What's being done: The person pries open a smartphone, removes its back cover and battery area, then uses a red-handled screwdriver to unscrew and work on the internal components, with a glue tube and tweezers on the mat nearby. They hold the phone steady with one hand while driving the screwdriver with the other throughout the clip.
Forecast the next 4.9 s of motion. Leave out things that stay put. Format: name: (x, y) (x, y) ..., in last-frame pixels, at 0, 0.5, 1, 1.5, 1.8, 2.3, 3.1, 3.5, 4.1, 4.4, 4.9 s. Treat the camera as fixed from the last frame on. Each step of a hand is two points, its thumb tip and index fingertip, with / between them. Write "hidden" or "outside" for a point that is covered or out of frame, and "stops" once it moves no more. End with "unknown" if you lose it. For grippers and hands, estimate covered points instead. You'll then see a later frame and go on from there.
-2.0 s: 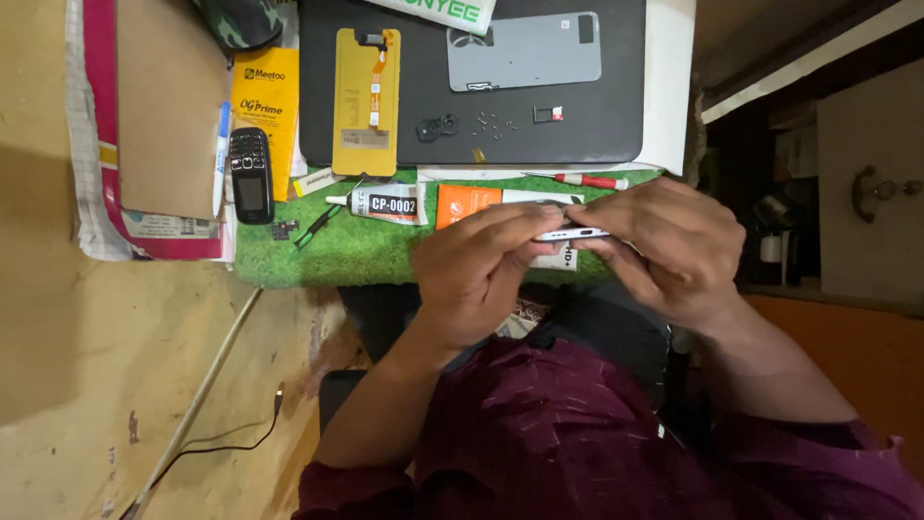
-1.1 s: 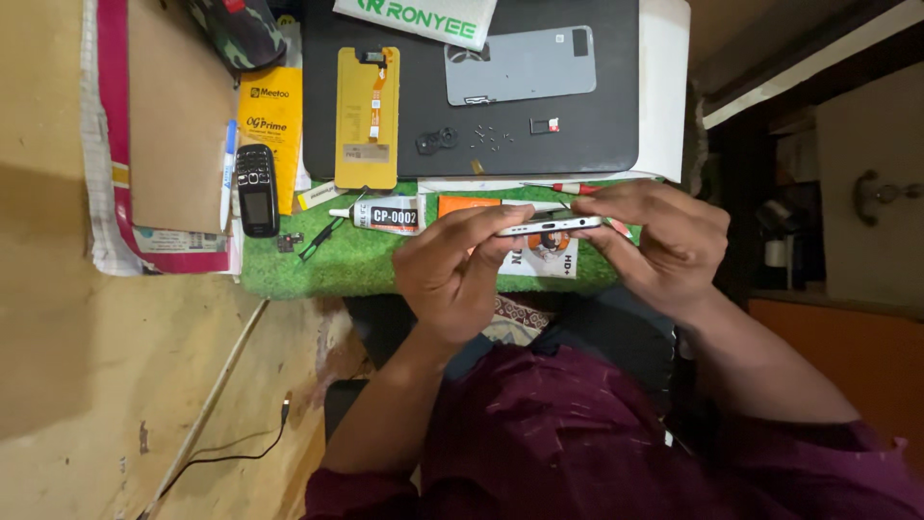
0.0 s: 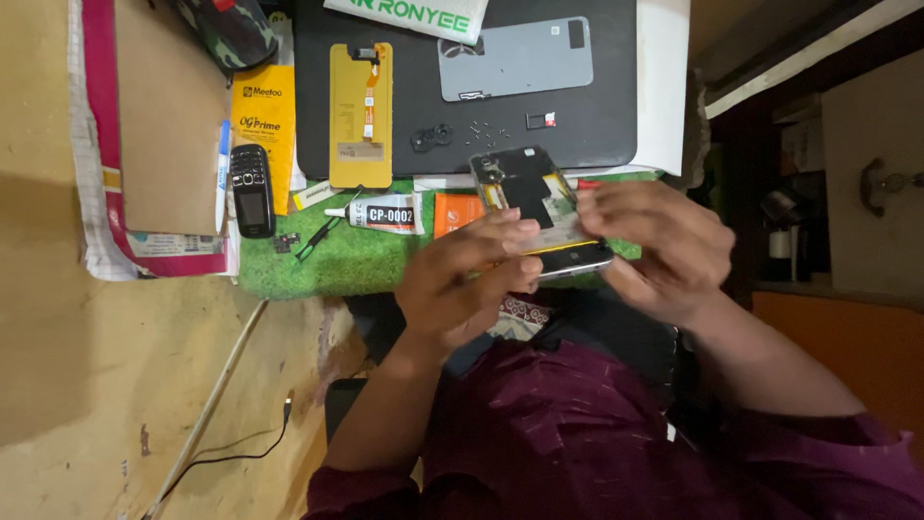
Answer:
smartphone with its back cover off: (540, 214) (553, 178) (552, 155) (526, 184) (535, 202) (535, 222) (535, 223) (538, 183) (554, 161) (556, 160) (536, 160)
left hand: (535, 270)/(537, 266) (552, 287)/(556, 283) (523, 224)/(542, 227) (553, 224)/(522, 222) (502, 220)/(481, 182) (513, 236)/(506, 221) (516, 224)/(513, 203) (498, 208)/(463, 135) (509, 189)/(524, 171) (509, 193)/(525, 178) (493, 180)/(506, 164)
right hand: (589, 242)/(592, 218) (605, 241)/(620, 244) (593, 231)/(606, 234) (594, 203)/(585, 193) (608, 207)/(609, 186) (602, 212)/(603, 196) (544, 259)/(554, 205) (532, 236)/(575, 153) (532, 221)/(609, 136) (534, 219)/(608, 137) (512, 260)/(592, 141)

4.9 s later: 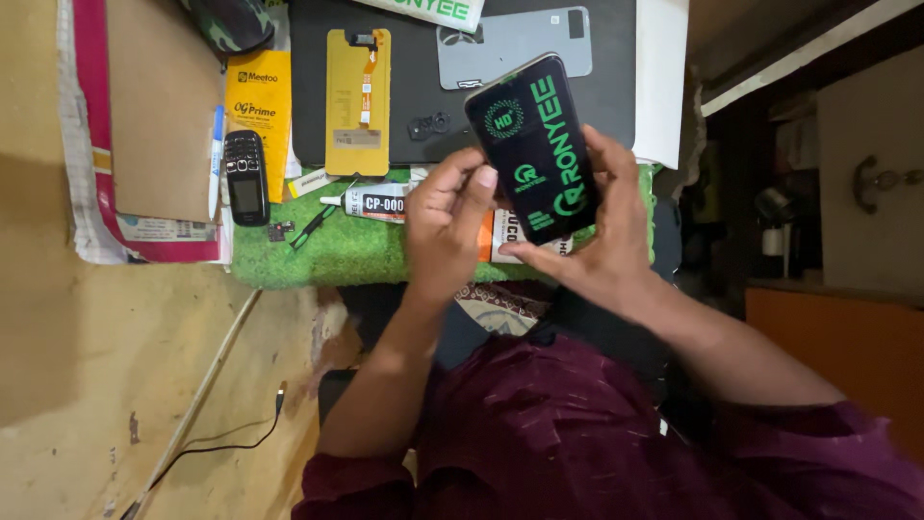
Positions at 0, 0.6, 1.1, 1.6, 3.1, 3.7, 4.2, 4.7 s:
smartphone with its back cover off: (534, 150) (520, 147) (564, 122) (556, 128) (517, 211) (523, 202) (523, 193) (529, 190)
left hand: (490, 170)/(504, 155) (473, 165)/(488, 142) (446, 155)/(457, 141) (459, 170)/(461, 168) (481, 253)/(482, 162) (481, 248)/(481, 142) (471, 244)/(459, 140) (470, 244)/(449, 129)
right hand: (509, 251)/(591, 132) (507, 248)/(577, 124) (547, 215)/(623, 97) (543, 220)/(614, 101) (585, 240)/(562, 191) (584, 243)/(577, 180) (573, 243)/(590, 145) (584, 242)/(619, 130)

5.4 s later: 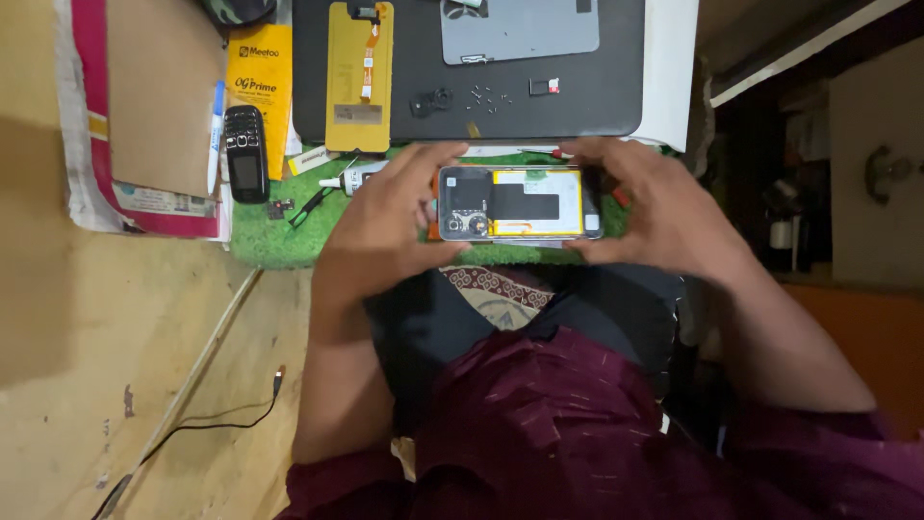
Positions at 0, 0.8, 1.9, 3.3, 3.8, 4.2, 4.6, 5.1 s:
left hand: (457, 256)/(457, 149) (463, 237)/(457, 149) (464, 168)/(464, 166) (472, 178)/(467, 177) (545, 233)/(542, 203) (551, 228)/(563, 197) stops
right hand: (572, 256)/(574, 149) (566, 235)/(570, 128) (615, 137)/(622, 137) (523, 42)/(547, 43) (591, 76)/(612, 79) (602, 227)/(609, 215) (590, 227)/(598, 213) (596, 223)/(599, 211)

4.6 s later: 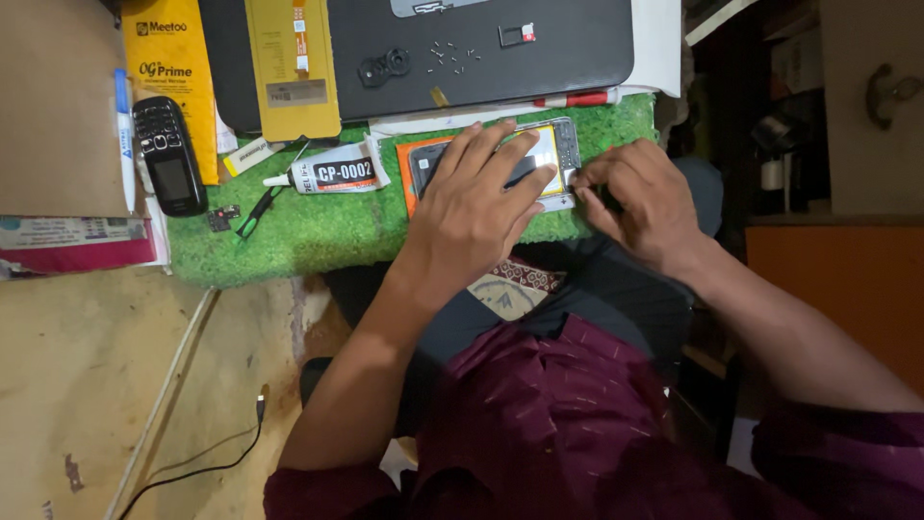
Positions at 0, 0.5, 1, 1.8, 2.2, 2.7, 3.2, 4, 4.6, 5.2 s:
red-handled screwdriver with white cap: (566, 100) (566, 100) (566, 100) (566, 100) (584, 118) (686, 103) (615, 181) (648, 143) (629, 152) (620, 163)
left hand: (539, 204)/(548, 166) (536, 210)/(547, 169) (525, 206)/(537, 172) (515, 209)/(532, 175) (522, 210)/(541, 176) (513, 209)/(553, 187) (520, 217)/(550, 194) (521, 219)/(554, 200) stops
right hand: (578, 195)/(586, 179) (585, 191)/(587, 177) (614, 55)/(642, 73) (594, 123)/(602, 100) (611, 134)/(610, 120) (692, 108)/(679, 94) (592, 189)/(572, 175) (646, 142)/(658, 125) (622, 158)/(632, 142) (608, 172)/(617, 143)

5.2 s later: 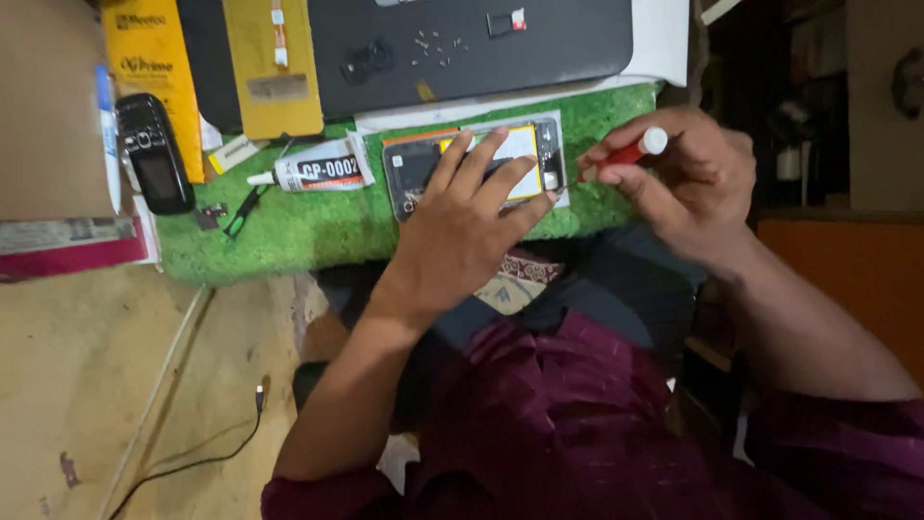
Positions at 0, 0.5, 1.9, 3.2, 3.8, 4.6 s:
red-handled screwdriver with white cap: (615, 160) (624, 151) (622, 138) (616, 161) (659, 128) (633, 143)
right hand: (607, 166)/(616, 136) (619, 154)/(626, 127) (620, 142)/(631, 122) (606, 169)/(615, 138) (647, 129)/(630, 118) (630, 141)/(658, 94)

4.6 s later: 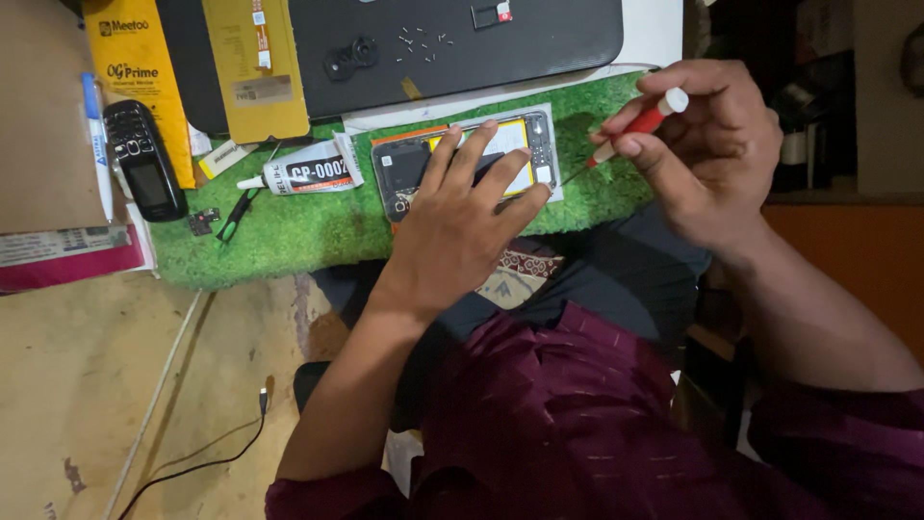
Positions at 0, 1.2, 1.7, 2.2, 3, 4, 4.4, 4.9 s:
red-handled screwdriver with white cap: (627, 134) (620, 133) (619, 135) (619, 134) (618, 136) (556, 184) (565, 177) (553, 178)
right hand: (625, 132)/(651, 84) (621, 124)/(642, 87) (620, 126)/(640, 85) (619, 128)/(640, 91) (618, 132)/(640, 84) (559, 200)/(553, 177) (568, 193)/(577, 163) (551, 203)/(560, 173)

